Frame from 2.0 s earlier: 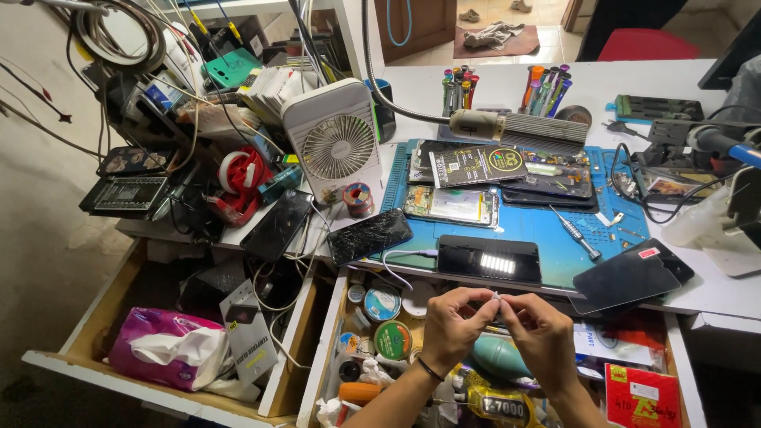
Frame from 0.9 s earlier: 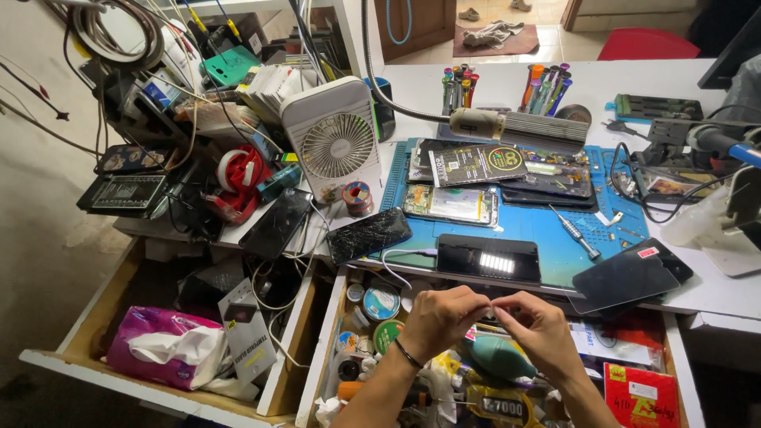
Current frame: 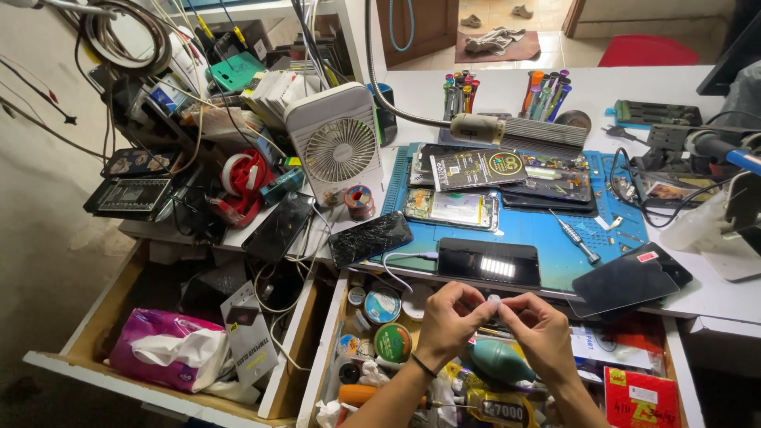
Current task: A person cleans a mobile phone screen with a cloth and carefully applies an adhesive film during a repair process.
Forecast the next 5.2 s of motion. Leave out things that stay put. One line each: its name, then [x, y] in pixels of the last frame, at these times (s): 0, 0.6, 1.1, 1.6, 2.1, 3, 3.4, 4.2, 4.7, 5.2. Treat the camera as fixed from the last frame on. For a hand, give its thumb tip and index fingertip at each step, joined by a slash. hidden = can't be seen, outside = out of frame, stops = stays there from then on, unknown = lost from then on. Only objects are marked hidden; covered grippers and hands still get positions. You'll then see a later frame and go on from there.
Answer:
small white cleaning wipe: [493, 302] [490, 310] [489, 285] [488, 261] [471, 281] [468, 272] [463, 270] [450, 263] [510, 274] [447, 267]
left hand: [497, 301]/[484, 310] [484, 307]/[481, 304] [460, 277]/[467, 263] [465, 274]/[465, 279] [461, 277]/[465, 283] [449, 271]/[452, 273] [437, 264]/[442, 267] [423, 255]/[427, 262] stops
right hand: [499, 309]/[497, 309] [497, 316]/[502, 319] [500, 269]/[502, 277] [496, 266]/[499, 276] [482, 283]/[481, 287] [488, 279]/[477, 276] [481, 286]/[470, 274] [449, 299]/[452, 261] [500, 306]/[512, 271] [438, 304]/[448, 267]

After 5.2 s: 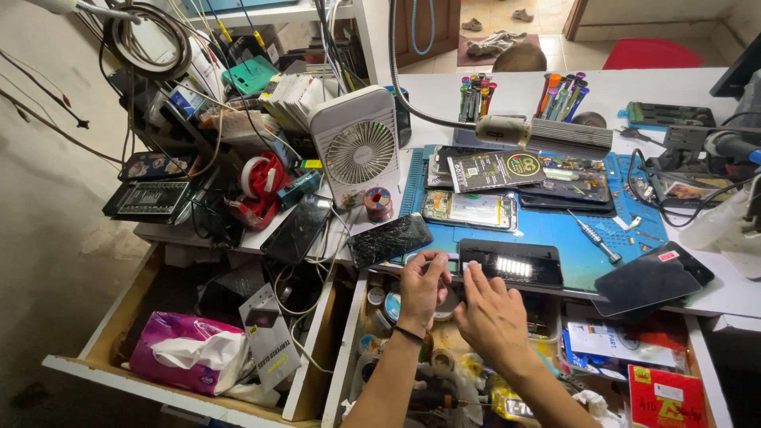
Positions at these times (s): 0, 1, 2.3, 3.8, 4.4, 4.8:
small white cleaning wipe: [468, 266] [526, 268] [544, 262] [544, 262] [537, 259] [467, 253]
right hand: [460, 303]/[469, 266] [510, 308]/[522, 269] [540, 291]/[545, 267] [542, 288]/[546, 265] [533, 292]/[537, 266] [465, 285]/[468, 257]

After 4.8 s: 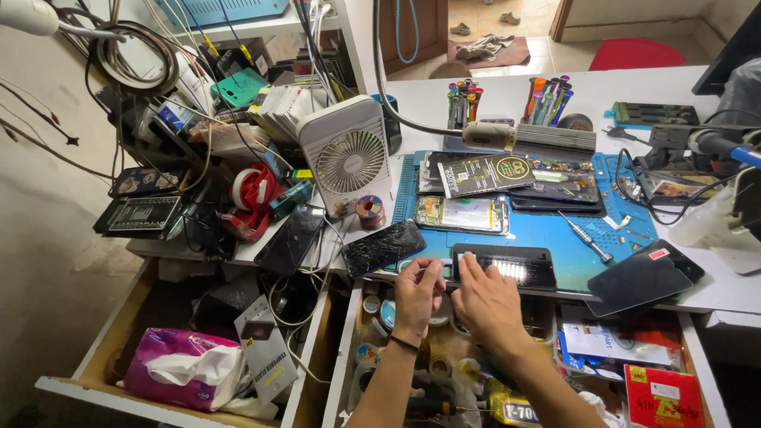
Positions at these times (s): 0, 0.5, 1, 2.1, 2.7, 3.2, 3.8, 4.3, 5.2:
small white cleaning wipe: [461, 258] [517, 261] [459, 269] [532, 252] [457, 248] [539, 249] [455, 246] [527, 248] [452, 245]
right hand: [460, 290]/[463, 262] [512, 292]/[519, 264] [456, 303]/[462, 267] [532, 277]/[530, 262] [461, 276]/[459, 253] [539, 277]/[539, 254] [458, 271]/[455, 248] [530, 274]/[527, 252] [456, 271]/[453, 249]

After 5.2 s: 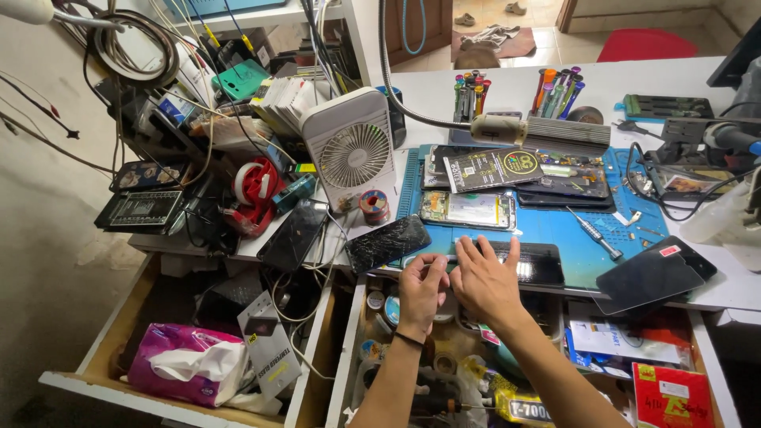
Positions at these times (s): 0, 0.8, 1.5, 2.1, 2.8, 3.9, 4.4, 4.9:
small white cleaning wipe: [458, 241] [548, 248] [458, 247] [547, 256] [465, 256] hidden [466, 265] [470, 268]
right hand: [462, 268]/[459, 246] [553, 274]/[549, 253] [462, 277]/[458, 253] [554, 285]/[549, 261] [471, 287]/[467, 260] [534, 296]/[531, 268] [467, 302]/[467, 266] [472, 305]/[472, 270]

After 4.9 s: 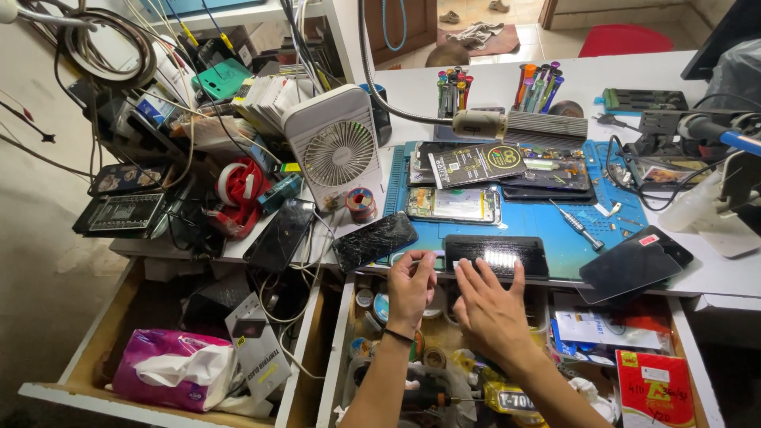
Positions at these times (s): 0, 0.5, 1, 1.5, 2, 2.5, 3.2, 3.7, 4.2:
small white cleaning wipe: [457, 264] [459, 265] [461, 265] [489, 252] [448, 252] [521, 252] [536, 258] [531, 255] [526, 253]
right hand: [459, 300]/[458, 265] [488, 298]/[486, 265] [462, 301]/[463, 266] [493, 284]/[490, 257] [454, 283]/[449, 256] [520, 278]/[520, 252] [534, 289]/[535, 261] [510, 301]/[510, 267] [525, 285]/[526, 255]

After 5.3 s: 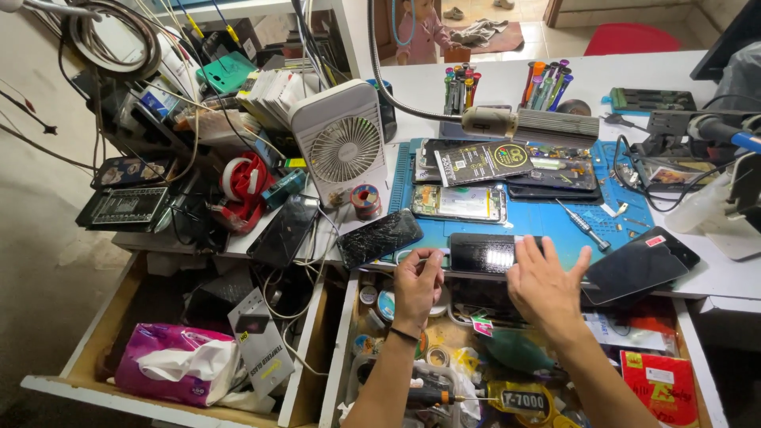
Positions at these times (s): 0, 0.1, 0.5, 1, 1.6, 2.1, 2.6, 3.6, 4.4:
small white cleaning wipe: [518, 240] [493, 237] [466, 236] [503, 238] [521, 238] [452, 240] [535, 244] [506, 245] [521, 251]
right hand: [520, 267]/[517, 244] [494, 265]/[492, 242] [470, 263]/[468, 240] [504, 264]/[504, 241] [525, 263]/[522, 240] [456, 268]/[453, 245] [537, 273]/[535, 251] [508, 275]/[506, 251] [521, 281]/[518, 257]

